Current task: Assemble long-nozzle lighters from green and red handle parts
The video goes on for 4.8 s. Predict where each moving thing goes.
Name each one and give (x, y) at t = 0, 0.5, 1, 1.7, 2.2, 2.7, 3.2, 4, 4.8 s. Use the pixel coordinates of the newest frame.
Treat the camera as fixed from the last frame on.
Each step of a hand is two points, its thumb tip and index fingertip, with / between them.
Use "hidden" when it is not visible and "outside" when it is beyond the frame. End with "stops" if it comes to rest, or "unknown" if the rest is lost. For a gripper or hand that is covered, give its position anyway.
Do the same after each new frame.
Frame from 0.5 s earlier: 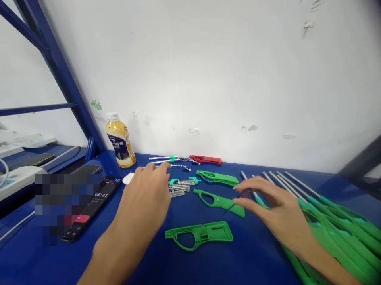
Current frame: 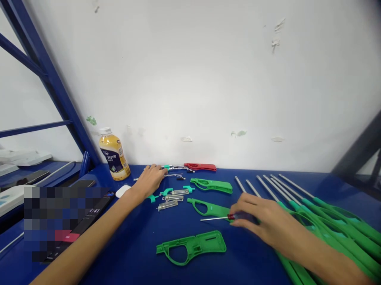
open green handle shell: (194, 246) (193, 247) (187, 252) (191, 254) (191, 253) (189, 253) stops
screwdriver with red and clear handle: (230, 217) (217, 224) stops
metal nozzle with teal collar and wires: (162, 173) (149, 205) (146, 256) (149, 257) (148, 257) (147, 256) (148, 256) (148, 259) (148, 254)
left hand: (167, 181)/(166, 173) (154, 204)/(159, 199) (151, 256)/(161, 245) (152, 257)/(167, 249) (148, 258)/(162, 249) (148, 257)/(165, 252) (152, 257)/(162, 245) (151, 258)/(161, 255) (149, 253)/(161, 256)
right hand: (231, 220)/(228, 219) (212, 254)/(205, 233) (208, 258)/(201, 244) (211, 260)/(203, 246) (208, 257)/(204, 238) (211, 259)/(204, 243) stops

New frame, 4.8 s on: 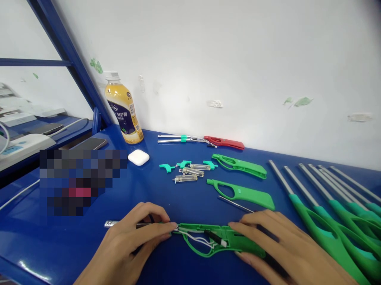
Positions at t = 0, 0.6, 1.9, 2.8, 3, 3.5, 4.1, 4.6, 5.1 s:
open green handle shell: (217, 238) (218, 239) (217, 228) (217, 230) (217, 230) (216, 232) (216, 231) (216, 230) (218, 241)
metal nozzle with teal collar and wires: (164, 227) (164, 227) (167, 230) (166, 231) (166, 232) (165, 236) (165, 234) (166, 235) (165, 228)
left hand: (164, 225)/(178, 230) (163, 225)/(181, 228) (162, 233)/(182, 227) (164, 233)/(180, 227) (167, 234)/(179, 225) (173, 239)/(182, 231) (172, 239)/(180, 228) (170, 240)/(179, 227) (166, 232)/(176, 222)
right hand: (246, 252)/(231, 227) (247, 249)/(230, 227) (227, 238)/(223, 241) (226, 239)/(223, 243) (226, 240)/(223, 243) (225, 246)/(223, 247) (227, 250)/(223, 246) (226, 246)/(220, 243) (232, 246)/(222, 241)

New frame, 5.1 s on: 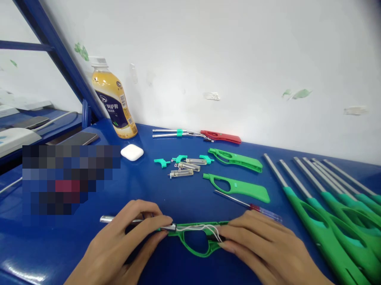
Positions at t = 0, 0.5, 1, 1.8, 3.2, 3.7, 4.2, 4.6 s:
metal nozzle with teal collar and wires: (158, 225) (160, 226) (160, 231) stops
left hand: (160, 228)/(170, 217) (160, 230)/(173, 221) (160, 230)/(176, 225) (153, 226)/(175, 228) (166, 230)/(174, 235) (168, 225)/(180, 237) (170, 223)/(178, 239) (162, 230)/(178, 225)

